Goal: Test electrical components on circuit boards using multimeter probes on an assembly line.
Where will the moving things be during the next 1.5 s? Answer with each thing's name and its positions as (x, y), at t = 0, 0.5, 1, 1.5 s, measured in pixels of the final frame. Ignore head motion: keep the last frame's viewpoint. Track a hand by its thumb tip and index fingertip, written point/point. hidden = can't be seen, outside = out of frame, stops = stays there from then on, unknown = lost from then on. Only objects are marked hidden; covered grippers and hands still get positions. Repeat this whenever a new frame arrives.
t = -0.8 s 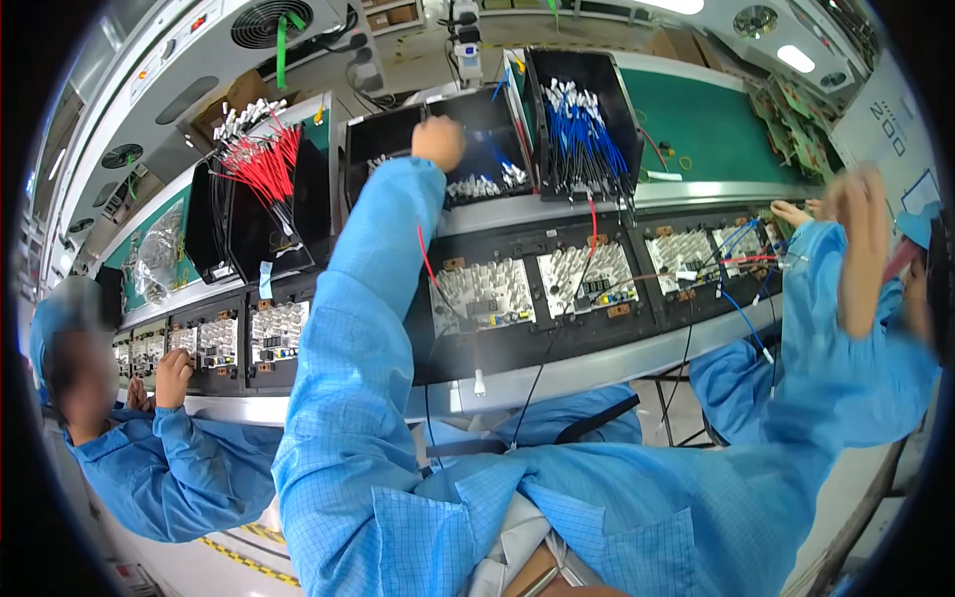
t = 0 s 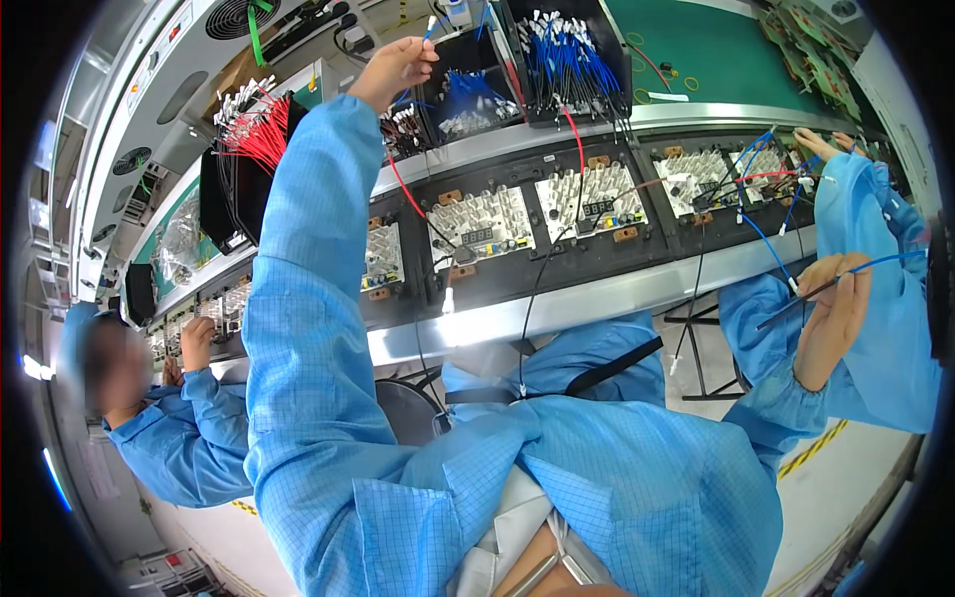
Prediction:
blue wire with white connector: (848, 272) (845, 296) (723, 193) (679, 180)
blue wire with white connector: (422, 45) (382, 47) (250, 74) (412, 116)
left hand: (425, 45)/(437, 54) outside (236, 64)/(294, 55) (464, 172)/(475, 137)
right hand: (846, 269)/(835, 266) (841, 292)/(830, 286) (678, 217)/(675, 217) (642, 202)/(641, 201)

